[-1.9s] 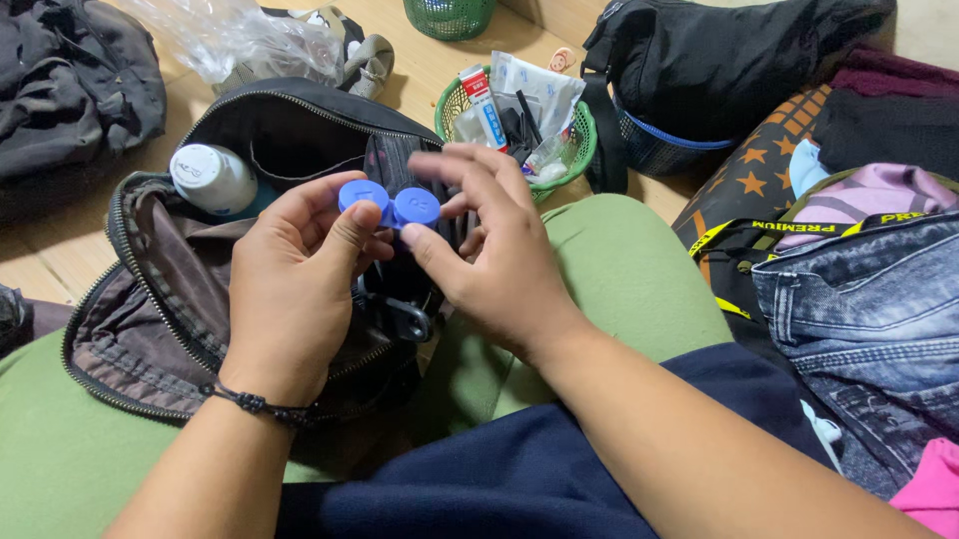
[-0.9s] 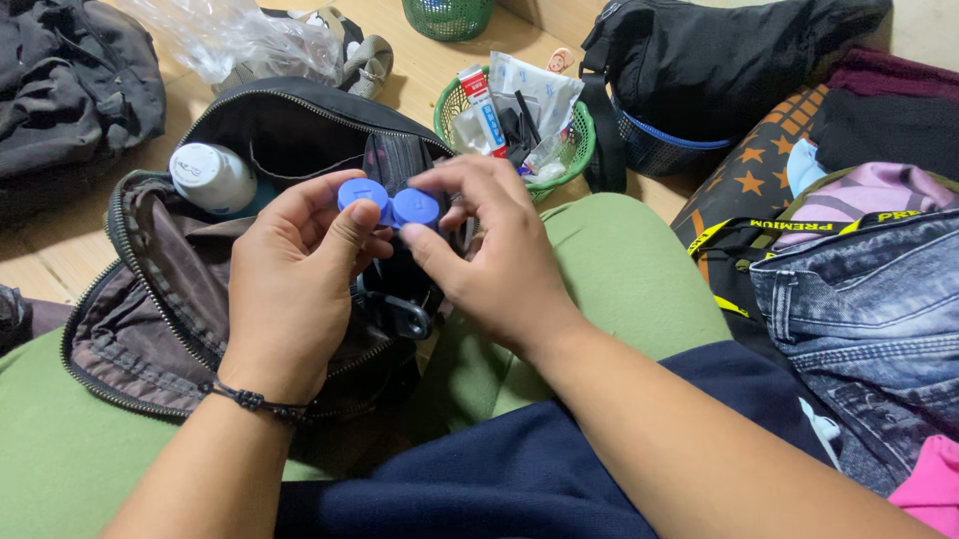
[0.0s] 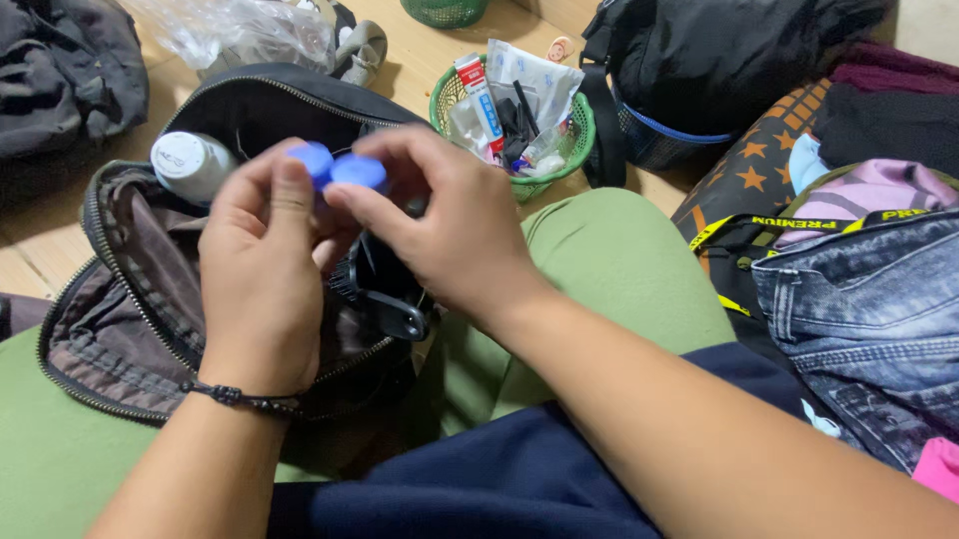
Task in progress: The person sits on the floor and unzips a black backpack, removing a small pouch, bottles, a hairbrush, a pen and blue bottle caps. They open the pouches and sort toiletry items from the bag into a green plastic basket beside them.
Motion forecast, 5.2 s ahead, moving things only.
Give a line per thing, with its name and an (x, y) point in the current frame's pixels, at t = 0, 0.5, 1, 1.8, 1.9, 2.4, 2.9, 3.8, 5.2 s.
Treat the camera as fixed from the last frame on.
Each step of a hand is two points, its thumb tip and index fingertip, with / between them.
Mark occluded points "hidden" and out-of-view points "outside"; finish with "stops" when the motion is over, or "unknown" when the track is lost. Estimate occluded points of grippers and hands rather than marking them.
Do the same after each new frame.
blue contact lens case: (336, 169) (309, 141) (309, 150) (309, 166) stops
white packet with blue print: (535, 82) (535, 82) (535, 82) (535, 82) (535, 82) (535, 82) (535, 82) (535, 82) (514, 123)
black backpack: (232, 247) (232, 247) (232, 247) (279, 224) (278, 224) (278, 228) (279, 227) (279, 228) (275, 239)
left hand: (294, 164)/(309, 149) (294, 187)/(294, 164) (376, 140)/(361, 94) (457, 147)/(468, 136) (457, 147)/(468, 136) (455, 147)/(468, 140) (457, 147)/(470, 139) (454, 152)/(468, 147) (464, 163)/(477, 157)
right hand: (350, 196)/(369, 159) (289, 135)/(325, 114) (476, 118)/(466, 107) (457, 148)/(470, 136) (465, 153)/(478, 141) (518, 140)/(507, 129) (580, 124)/(572, 100) (575, 142)/(569, 125) (530, 138)/(530, 127)

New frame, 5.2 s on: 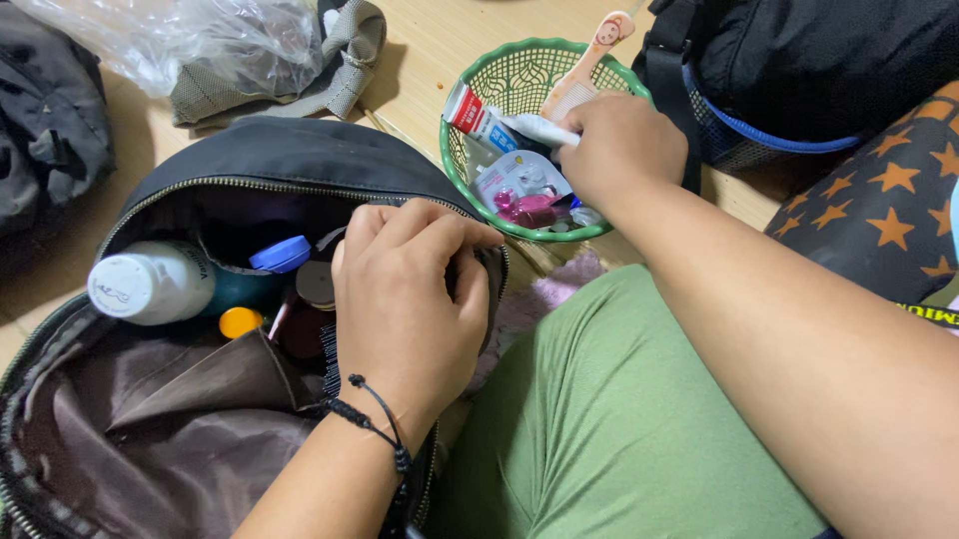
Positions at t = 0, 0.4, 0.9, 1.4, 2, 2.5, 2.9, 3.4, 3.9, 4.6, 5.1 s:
white packet with blue print: (542, 130) (552, 92) (564, 52) (202, 206) (175, 395) (225, 419) (228, 390) (256, 337) (285, 349) (256, 353) (256, 353)
peach cosmetic spatula: (587, 63) (606, 41) (628, 17) (445, 110) (297, 279) (225, 362) (249, 424) (279, 348) (304, 282) stops
black backpack: (247, 329) (248, 331) (230, 324) (261, 330) (278, 309) (287, 312) (289, 309) (284, 308) (266, 317) (218, 298) (218, 298)
left hand: (471, 254)/(490, 243) (473, 256)/(494, 246) (470, 258)/(486, 243) (277, 320)/(258, 289) (222, 403)/(188, 409) (233, 402)/(210, 397) (207, 372)/(206, 375) (258, 379)/(239, 366) (273, 334)/(240, 291) (566, 187)/(578, 160) (534, 269)/(550, 242)
right hand: (565, 151)/(565, 134) (581, 106)/(593, 53) (604, 76)/(605, 49) (415, 221)/(400, 171) (235, 432)/(297, 382) (225, 419)/(290, 389) (173, 323)/(260, 324) (265, 390)/(286, 361) (489, 176)/(506, 113) (590, 200)/(612, 163) (557, 177)/(570, 150)

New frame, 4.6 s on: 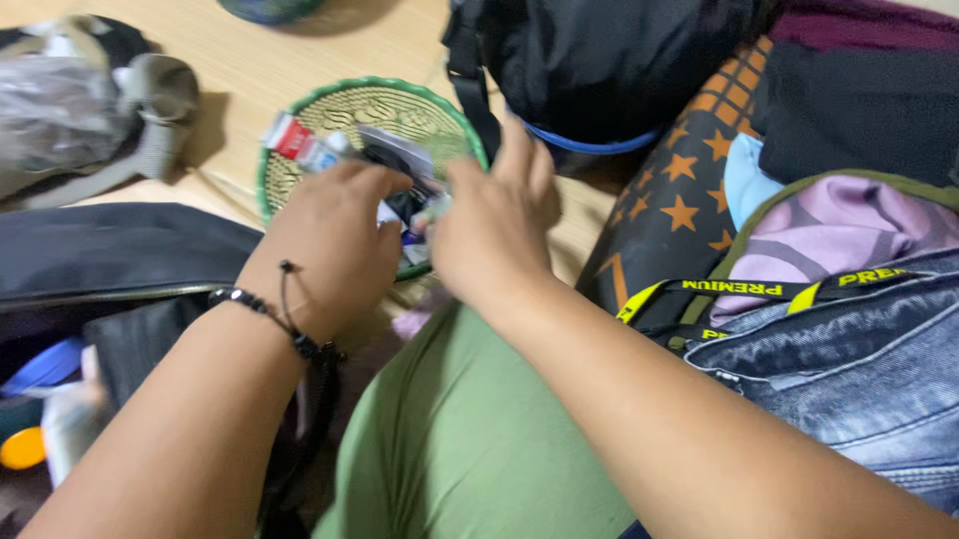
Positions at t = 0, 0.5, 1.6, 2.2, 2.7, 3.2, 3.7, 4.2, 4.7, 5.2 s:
green plastic basket: (372, 172) (391, 183) (416, 198) (423, 178) (298, 299) (255, 397) (281, 388) (304, 390) (263, 417) (292, 370)
red, white and blue tube: (304, 145) (304, 145) (304, 145) (304, 145) (304, 145) (304, 145) (317, 456) hidden hidden hidden
pink capsule blister pack: (370, 230) (370, 230) (370, 230) (370, 230) (370, 230) (370, 230) (269, 434) outside outside outside
small white tube: hidden hidden hidden hidden hidden hidden hidden (154, 458) (252, 359) (179, 524)
left hand: (394, 223)/(406, 194) (405, 299)/(421, 268) (362, 229)/(305, 193) (302, 251)/(269, 214) (73, 515)/(44, 363) outside/(38, 437) outside/(74, 441) outside/(127, 464) outside/(68, 455) outside/(38, 446)
right hand: (441, 224)/(455, 186) (428, 200)/(439, 171) (424, 279)/(451, 259) (549, 207)/(583, 170) (531, 342)/(517, 239) outside/(9, 533) outside outside/(225, 397) (376, 335)/(354, 331) outside/(208, 470)

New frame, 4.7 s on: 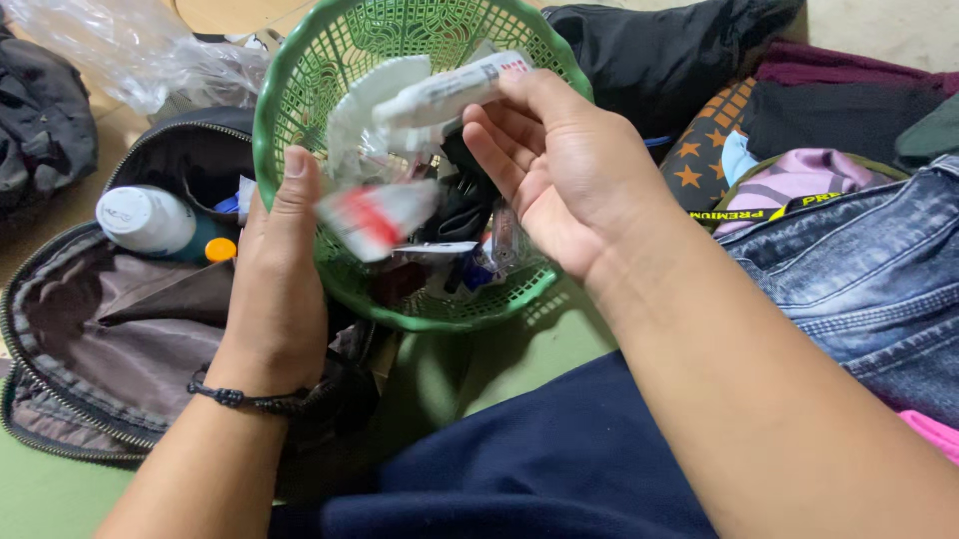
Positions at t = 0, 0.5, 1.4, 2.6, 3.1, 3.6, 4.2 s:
green plastic basket: (426, 157) (433, 156) (399, 109) (395, 124) (422, 105) (361, 108) (386, 117)
red, white and blue tube: (381, 214) (381, 214) (403, 169) (569, 53) (453, 137) (372, 195) (373, 202)
pink capsule blister pack: (427, 250) (427, 250) (389, 239) (506, 91) (372, 187) (417, 224) (432, 226)
small white tube: (450, 90) (450, 88) (382, 231) hidden hidden hidden hidden
left hand: (291, 156)/(343, 138) (349, 225)/(322, 140) (299, 144)/(294, 110) (302, 149)/(296, 116) (321, 157)/(304, 120) (269, 165)/(260, 133) (289, 158)/(273, 130)
right hand: (512, 77)/(497, 86) (487, 95)/(463, 72) (403, 236)/(375, 209) (525, 49)/(513, 32) (393, 228)/(388, 152) (388, 256)/(430, 168) (481, 191)/(500, 139)

